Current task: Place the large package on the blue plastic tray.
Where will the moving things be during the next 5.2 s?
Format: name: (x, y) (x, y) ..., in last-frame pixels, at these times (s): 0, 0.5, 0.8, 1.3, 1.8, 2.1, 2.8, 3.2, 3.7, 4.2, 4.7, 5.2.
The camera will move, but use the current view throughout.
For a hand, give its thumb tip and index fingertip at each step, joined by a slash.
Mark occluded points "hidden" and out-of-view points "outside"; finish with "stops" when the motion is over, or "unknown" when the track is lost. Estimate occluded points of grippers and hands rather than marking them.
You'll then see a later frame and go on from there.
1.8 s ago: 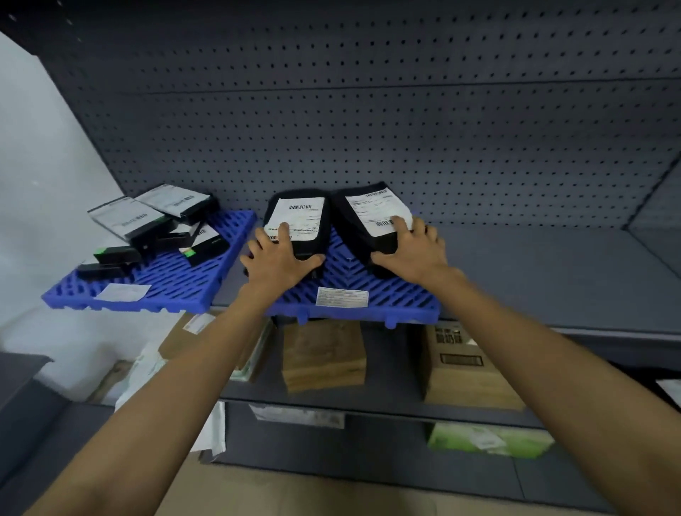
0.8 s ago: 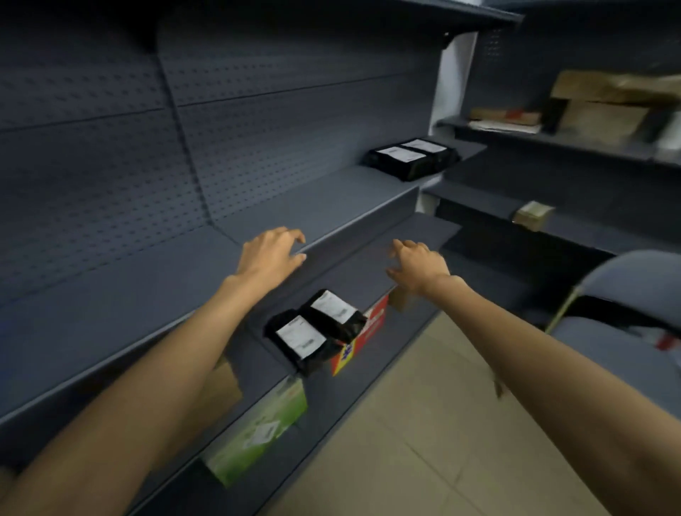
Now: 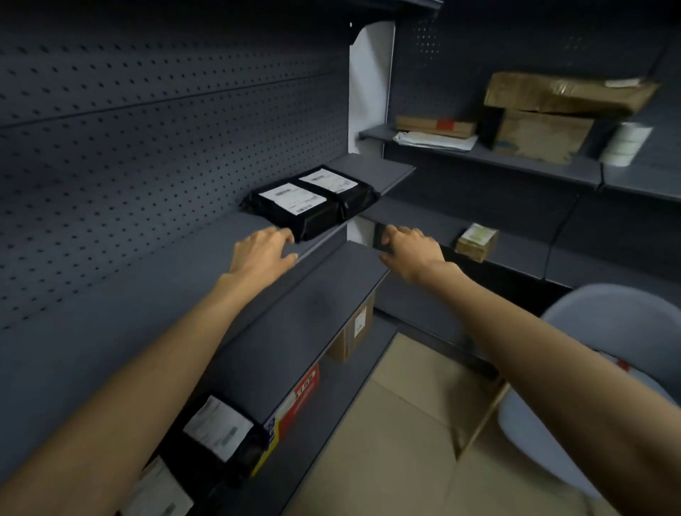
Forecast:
black package with white label: (293, 207) (293, 207) (291, 203) (287, 212) (264, 213) (235, 247) hidden hidden hidden hidden hidden hidden
black package with white label: (335, 188) (335, 188) (328, 187) (324, 191) (308, 180) (280, 191) outside hidden hidden hidden hidden hidden
left hand: (296, 253)/(291, 238) (329, 199)/(305, 192) (336, 197)/(308, 196) (329, 215)/(278, 209) (315, 234)/(268, 215) (309, 271)/(253, 261) unknown
right hand: (382, 253)/(388, 240) (352, 196)/(365, 180) (340, 203)/(348, 178) (337, 209)/(338, 177) (335, 209)/(333, 169) (325, 231)/(313, 178) outside unknown

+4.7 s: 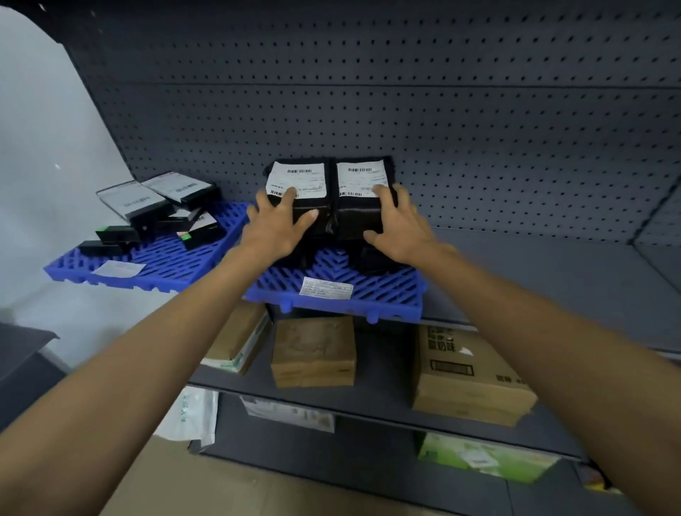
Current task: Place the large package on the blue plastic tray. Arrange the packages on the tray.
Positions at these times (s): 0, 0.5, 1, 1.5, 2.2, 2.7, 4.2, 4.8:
black package with white label: (298, 194) (303, 215) stops
black package with white label: (363, 194) (381, 211) stops
black package with white label: (615, 430) (615, 430) (615, 430) (615, 430) (615, 430) (611, 427) outside outside
black package with white label: outside outside outside outside outside outside outside (653, 410)
left hand: (314, 211)/(291, 188) (412, 271)/(415, 241) outside outside outside (675, 470)/(611, 425) outside unknown
right hand: (365, 233)/(376, 187) (503, 280)/(508, 252) outside outside outside outside outside outside/(658, 321)

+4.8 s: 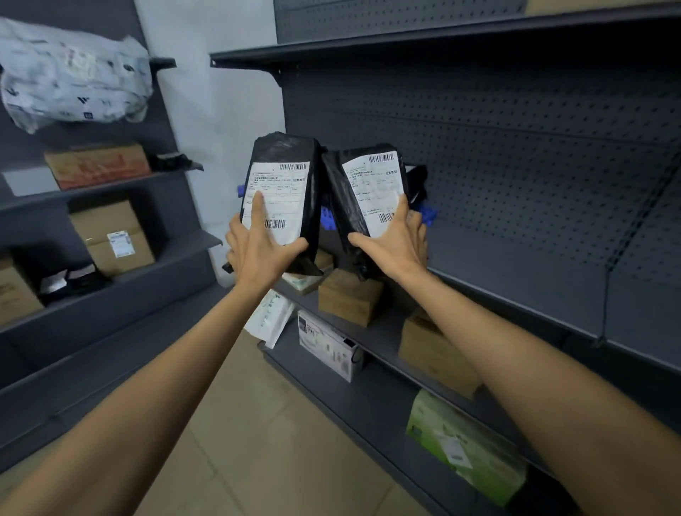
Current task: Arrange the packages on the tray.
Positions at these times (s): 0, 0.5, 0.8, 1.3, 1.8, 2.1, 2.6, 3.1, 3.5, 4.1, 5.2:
black package with white label: (350, 180) (350, 180) (350, 180) (350, 180) (350, 180) (350, 180) (350, 180) (350, 180) (337, 183) (349, 189) (359, 195)
black package with white label: (280, 199) (343, 144) (350, 142) (352, 153) (352, 153) (354, 155) (356, 153) (353, 158) (350, 155) stops
black package with white label: (370, 199) (405, 141) (403, 143) (398, 151) (397, 149) (393, 152) (395, 157) (395, 157) (395, 157) (395, 157) (389, 154)
left hand: (305, 238)/(257, 191) (357, 164)/(331, 136) (361, 153)/(346, 135) (368, 150)/(353, 147) (373, 153)/(357, 149) (356, 165)/(357, 148) (348, 161)/(355, 149) (335, 189)/(325, 161) (337, 193)/(326, 175) (347, 193)/(342, 182) (365, 182)/(365, 154)
right hand: (348, 236)/(405, 193) (392, 163)/(430, 139) (392, 158)/(423, 141) (387, 163)/(410, 148) (383, 153)/(395, 143) (377, 151)/(390, 146) (366, 153)/(373, 136) (352, 184)/(355, 147) (345, 180)/(352, 148) (353, 176)/(355, 149) (381, 187)/(387, 156)

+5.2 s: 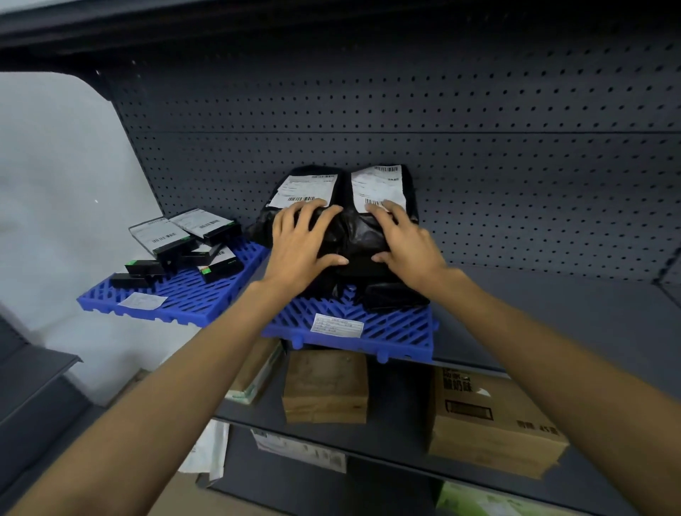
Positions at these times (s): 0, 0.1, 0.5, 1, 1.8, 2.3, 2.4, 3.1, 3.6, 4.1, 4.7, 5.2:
black package with white label: (394, 295) (394, 295) (387, 295) (367, 291) stops
black package with white label: (375, 270) (375, 270) (377, 266) (366, 266) (405, 273) stops
black package with white label: (303, 204) (304, 203) (305, 206) (307, 204) (308, 206) (317, 203) (316, 203) (323, 207) stops
black package with white label: (380, 202) (379, 203) (383, 209) (381, 206) (385, 211) (393, 211) (394, 211) (409, 212) (418, 200) stops
small flat black box with label: (204, 225) (204, 225) (204, 225) (204, 225) (204, 225) (204, 225) (204, 225) (204, 225) (204, 225) (193, 221) (193, 220) (171, 219)
left hand: (348, 258)/(333, 208) (350, 261)/(334, 207) (355, 257)/(341, 207) (357, 256)/(340, 207) (305, 259)/(298, 196) (302, 262)/(308, 204) (304, 262)/(308, 202) (313, 289)/(303, 231) (231, 256)/(237, 229) (178, 248)/(170, 235) (161, 249)/(168, 233) (134, 257)/(145, 232)
right hand: (376, 257)/(372, 204) (378, 256)/(370, 203) (391, 290)/(390, 218) (378, 298)/(386, 223) (374, 284)/(363, 204) (379, 283)/(357, 212) (380, 281)/(357, 210) (390, 285)/(371, 213) (277, 199)/(287, 176) (206, 234)/(201, 222) (193, 232)/(198, 225) (148, 253)/(155, 229)

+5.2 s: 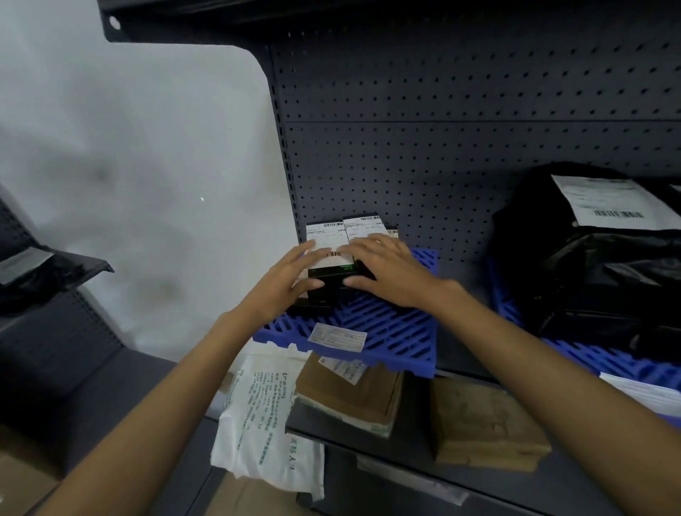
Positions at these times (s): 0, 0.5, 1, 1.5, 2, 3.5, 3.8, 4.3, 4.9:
small flat black box with label: (329, 246) (321, 246) (334, 236) (331, 232) (326, 231) (331, 231) stops
small flat black box with label: (367, 234) (363, 239) (380, 235) stops
small flat black box with label: (322, 288) (317, 285) (329, 271) (326, 266) (322, 265) (328, 264) (324, 263) stops
small flat black box with label: (311, 306) (309, 303) (327, 287) (324, 281) (321, 280) (326, 278) (322, 277) (323, 277) (315, 275)
left hand: (321, 280)/(328, 249) (303, 309)/(301, 258) (320, 290)/(318, 242) (317, 284)/(317, 238) (318, 282)/(314, 235) (312, 275)/(321, 237) (309, 274)/(317, 236) (312, 274)/(319, 231) (378, 275)/(388, 236)
right hand: (345, 278)/(342, 245) (340, 301)/(317, 252) (357, 278)/(329, 241) (354, 270)/(325, 235) (355, 266)/(323, 237) (347, 266)/(330, 237) (339, 268)/(327, 234) (332, 263)/(326, 230) (400, 274)/(402, 240)

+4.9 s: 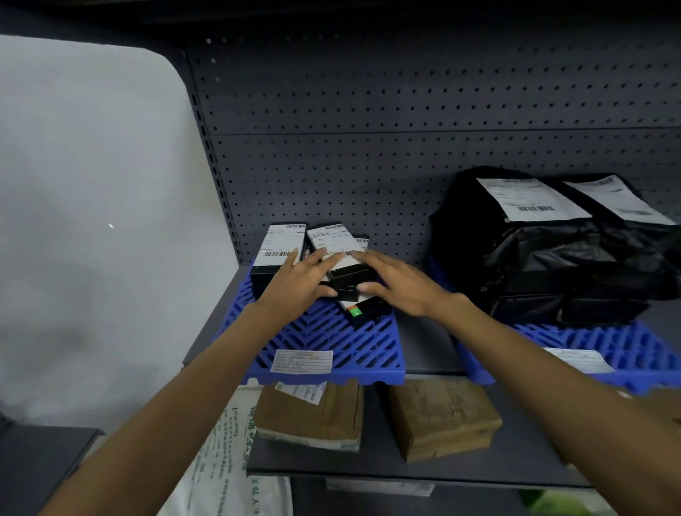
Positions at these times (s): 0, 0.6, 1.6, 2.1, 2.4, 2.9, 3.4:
small flat black box with label: (338, 248) (351, 255) (352, 257) (335, 250) (320, 247) (328, 247) (331, 247)
small flat black box with label: (266, 280) (266, 280) (266, 280) (296, 284) (286, 283) (291, 283) (296, 283)
small flat black box with label: (261, 293) (261, 293) (261, 293) (279, 297) (289, 299) (291, 300) (296, 300)
small flat black box with label: (349, 289) (371, 292) (369, 296) (335, 285) (320, 283) (328, 283) (329, 284)
small flat black box with label: (365, 307) (375, 312) (376, 315) (335, 304) (317, 300) (323, 300) (327, 303)
left hand: (336, 288)/(340, 248) (354, 301)/(362, 260) (354, 316)/(362, 270) (314, 303)/(318, 247) (291, 302)/(287, 254) (300, 296)/(295, 252) (297, 284)/(297, 253)
right hand: (358, 285)/(354, 250) (394, 291)/(369, 257) (387, 310)/(368, 266) (363, 299)/(345, 257) (345, 299)/(331, 257) (353, 298)/(338, 254) (347, 285)/(341, 254)

